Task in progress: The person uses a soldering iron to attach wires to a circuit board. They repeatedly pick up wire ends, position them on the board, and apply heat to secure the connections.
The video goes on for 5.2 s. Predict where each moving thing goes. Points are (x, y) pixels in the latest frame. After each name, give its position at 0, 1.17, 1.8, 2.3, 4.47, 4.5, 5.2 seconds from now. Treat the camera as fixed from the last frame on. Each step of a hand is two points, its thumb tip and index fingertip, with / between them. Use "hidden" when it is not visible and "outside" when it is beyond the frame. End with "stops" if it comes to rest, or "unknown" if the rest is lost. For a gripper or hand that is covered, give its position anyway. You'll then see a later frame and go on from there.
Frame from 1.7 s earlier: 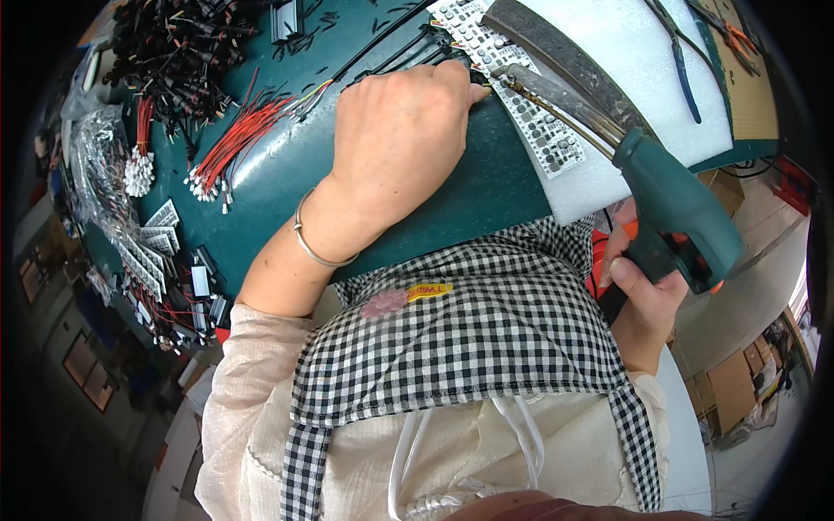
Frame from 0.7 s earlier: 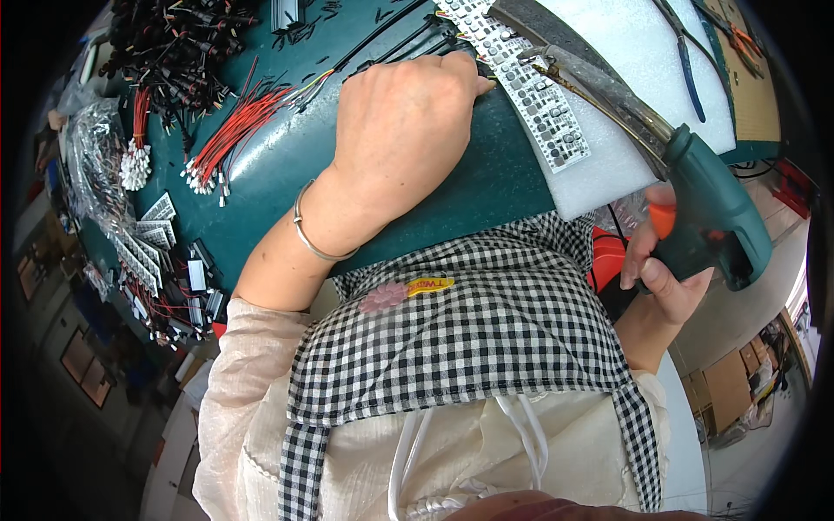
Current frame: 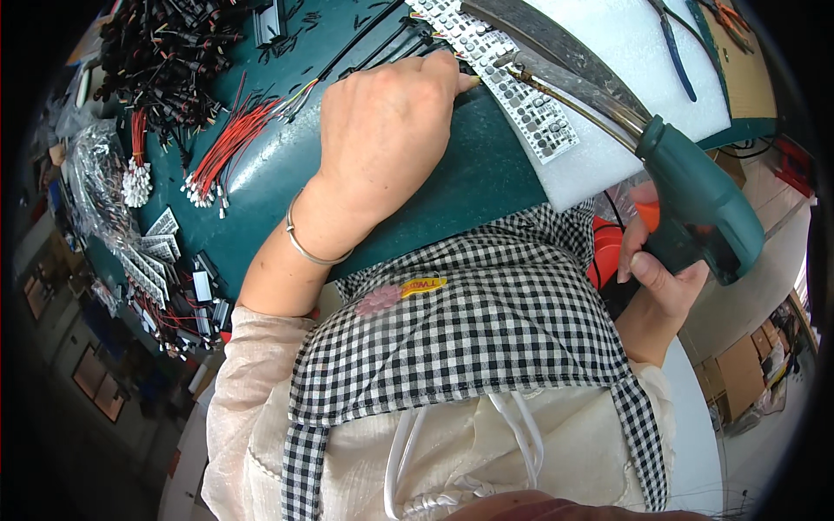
green soldering gun: (685, 186) (696, 185) (696, 183) (699, 188) (697, 218) (695, 217) (666, 204)
left hand: (466, 83)/(433, 90) (476, 86)/(435, 99) (469, 88)/(441, 87) (470, 83)/(456, 77) (482, 76)/(468, 66) (481, 75)/(467, 66) (484, 75)/(475, 68)
right hand: (633, 261)/(660, 176) (638, 253)/(665, 167) (644, 255)/(670, 167) (645, 261)/(665, 172) (642, 273)/(654, 201) (640, 272)/(652, 201) (607, 260)/(633, 192)

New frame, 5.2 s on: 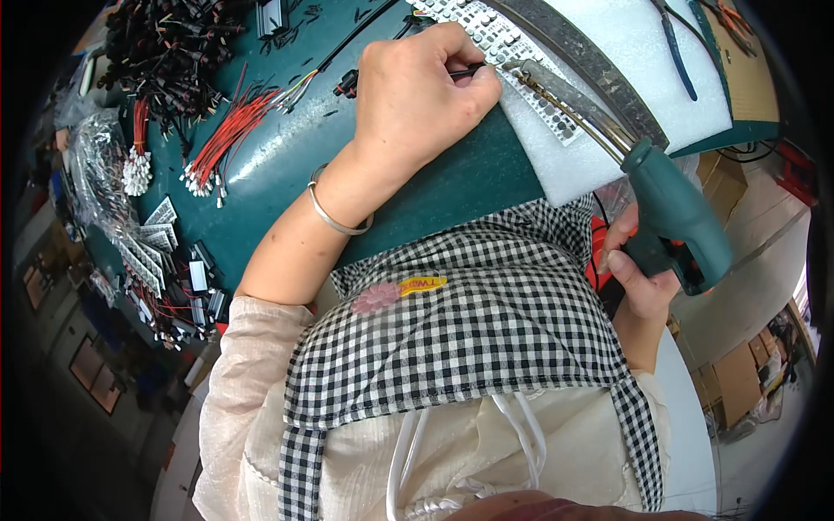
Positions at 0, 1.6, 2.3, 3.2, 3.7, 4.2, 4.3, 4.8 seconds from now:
green soldering gun: (666, 202) (677, 204) (684, 150) (662, 135) (663, 134) (668, 212) (663, 211) (642, 206)
black connector cable: (463, 73) (464, 72) (462, 73) (481, 79) (483, 73) (491, 78) stops
left hand: (482, 68)/(474, 61) (487, 66)/(471, 61) (485, 70)/(476, 58) (481, 78)/(486, 67) (484, 77)/(484, 63) (488, 80)/(488, 71) stops
right hand: (604, 257)/(632, 190) (615, 253)/(640, 186) (607, 218)/(624, 118) (593, 200)/(609, 123) (592, 196)/(609, 121) (609, 262)/(623, 206) (603, 260)/(615, 212) (586, 247)/(595, 226)

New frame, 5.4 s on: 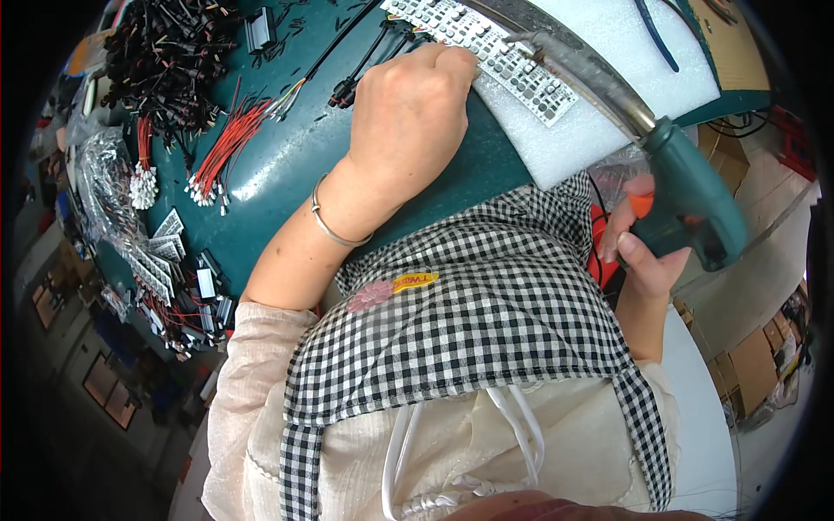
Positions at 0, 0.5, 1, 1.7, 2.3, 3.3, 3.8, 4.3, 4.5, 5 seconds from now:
green soldering gun: (684, 182) (651, 181) (638, 182) (640, 180) (709, 154) (542, 11) (617, 97) (633, 85) (653, 98) (634, 38)
black connector cable: hidden hidden hidden hidden (456, 61) (433, 60) (385, 82) stops
black connector cable: hidden hidden hidden hidden hidden hidden hidden hidden (202, 45) (357, 98)
left hand: (468, 72)/(466, 66) (460, 74)/(465, 68) (445, 85)/(458, 83) (442, 86)/(465, 78) (445, 87)/(471, 75) (432, 94)/(451, 75) (414, 85)/(409, 79) (220, 54)/(222, 41) (198, 50)/(193, 37) (265, 105)/(268, 82)
right hand: (619, 234)/(631, 173) (592, 236)/(605, 186) (587, 232)/(602, 183) (589, 234)/(598, 178) (640, 205)/(660, 125) (558, 58)/outside (532, 150)/(533, 120) (542, 149)/(569, 75) (553, 156)/(590, 79) (513, 132)/(543, 47)

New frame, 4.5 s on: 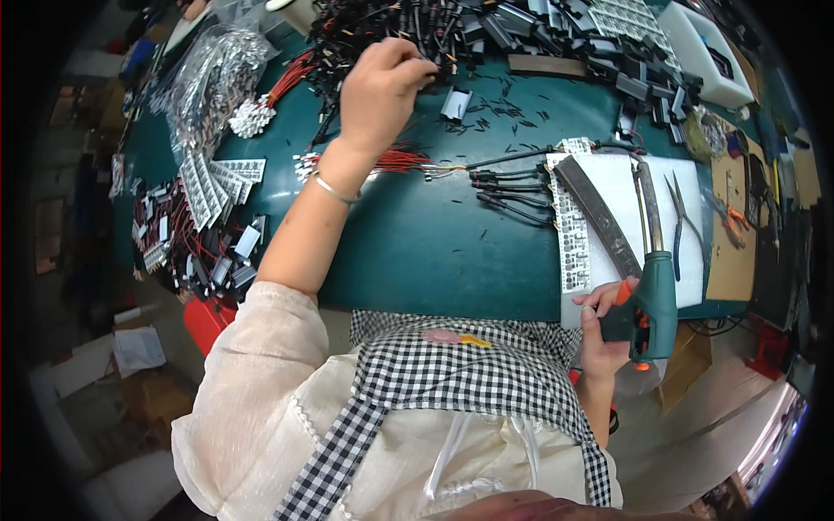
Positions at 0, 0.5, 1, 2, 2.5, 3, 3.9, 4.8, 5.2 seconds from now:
green soldering gun: (657, 293) (664, 260) (653, 263) (665, 268) (664, 287) (659, 269) (666, 287) (682, 281) (684, 339)
black connector cable: (427, 76) (529, 221) (561, 283) (572, 288) (568, 264) (565, 277) (564, 285) (569, 271) (544, 202)
left hand: (420, 74)/(430, 64) (489, 184)/(494, 170) (546, 277)/(563, 263) (574, 278)/(577, 290) (568, 269)/(572, 262) (564, 291)/(567, 268) (568, 296)/(570, 279) (573, 283)/(577, 264) (561, 207)/(559, 194)
right hand: (584, 307)/(629, 272) (580, 284)/(618, 247) (573, 290)/(601, 263) (580, 289)/(628, 248) (584, 286)/(605, 272) (580, 280)/(600, 269) (586, 291)/(634, 260) (599, 284)/(648, 262) (641, 380)/(655, 318)

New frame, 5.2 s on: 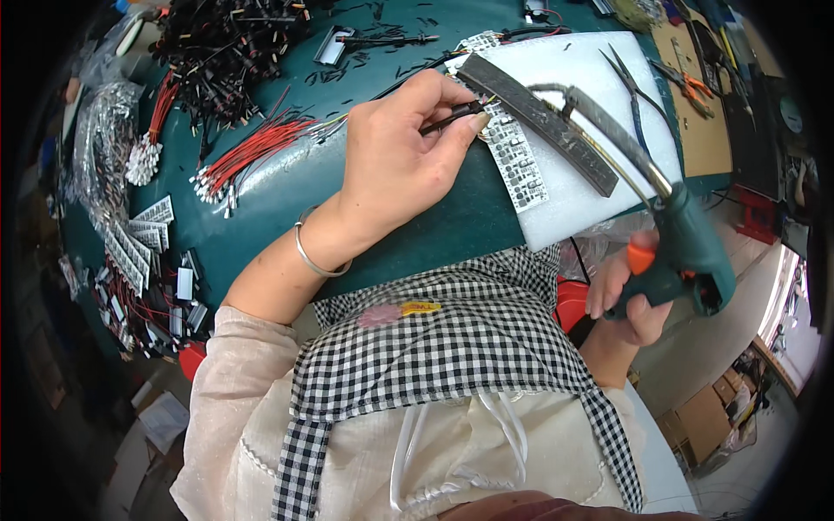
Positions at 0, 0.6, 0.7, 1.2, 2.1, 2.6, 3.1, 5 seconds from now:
green soldering gun: (680, 237) (662, 233) (661, 232) (657, 226) (627, 152) (655, 184) (625, 196) (638, 247)
black connector cable: (450, 119) (455, 119) (457, 119) (456, 123) (521, 218) (515, 206) (511, 197) (466, 152)
left hand: (473, 117)/(466, 102) (476, 121)/(469, 106) (473, 121)/(469, 105) (474, 125)/(471, 107) (525, 228)/(530, 208) (516, 211)/(524, 196) (516, 208)/(518, 190) (467, 156)/(471, 143)
right hand: (640, 299)/(637, 217) (619, 296)/(618, 224) (617, 294)/(617, 223) (615, 286)/(620, 220) (548, 216)/(577, 148) (556, 215)/(594, 165) (535, 215)/(552, 203) (599, 303)/(610, 245)

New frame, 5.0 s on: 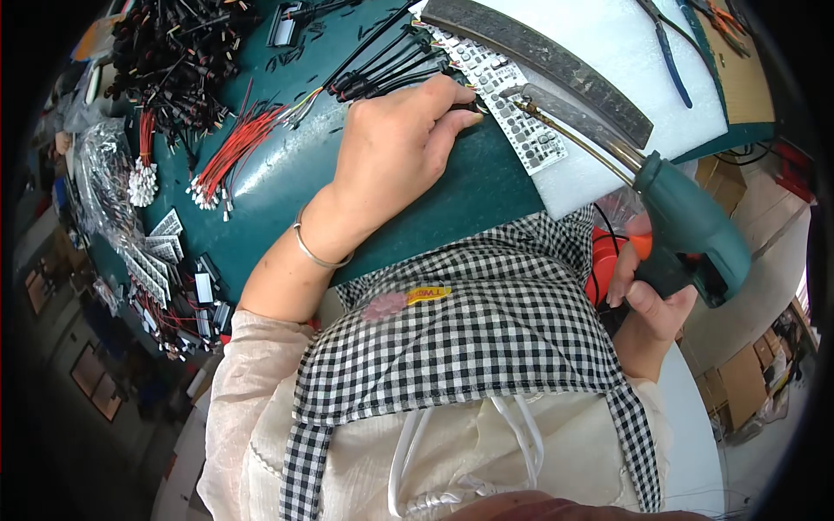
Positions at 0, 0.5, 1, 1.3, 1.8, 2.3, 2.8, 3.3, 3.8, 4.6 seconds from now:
green soldering gun: (682, 215) (660, 203) (663, 200) (705, 202) (697, 216) (693, 216) (673, 211) (662, 217) (701, 216) (694, 230)
black connector cable: (459, 107) (460, 104) (458, 105) (460, 105) (454, 106) (453, 107) (412, 102) (409, 99) (410, 99) (403, 104)
left hand: (461, 112)/(463, 96) (466, 111)/(465, 95) (467, 112)/(466, 96) (471, 112)/(470, 96) (461, 110)/(458, 96) (469, 114)/(461, 100) (471, 120)/(463, 104) (473, 120)/(463, 105) (471, 120)/(465, 106) (487, 115)/(467, 105)
right hand: (634, 286)/(648, 209) (610, 275)/(626, 211) (614, 268)/(629, 210) (656, 275)/(663, 192) (647, 285)/(665, 204) (644, 283)/(662, 201) (622, 281)/(647, 210) (607, 281)/(634, 221) (649, 283)/(665, 204) (641, 289)/(656, 220)

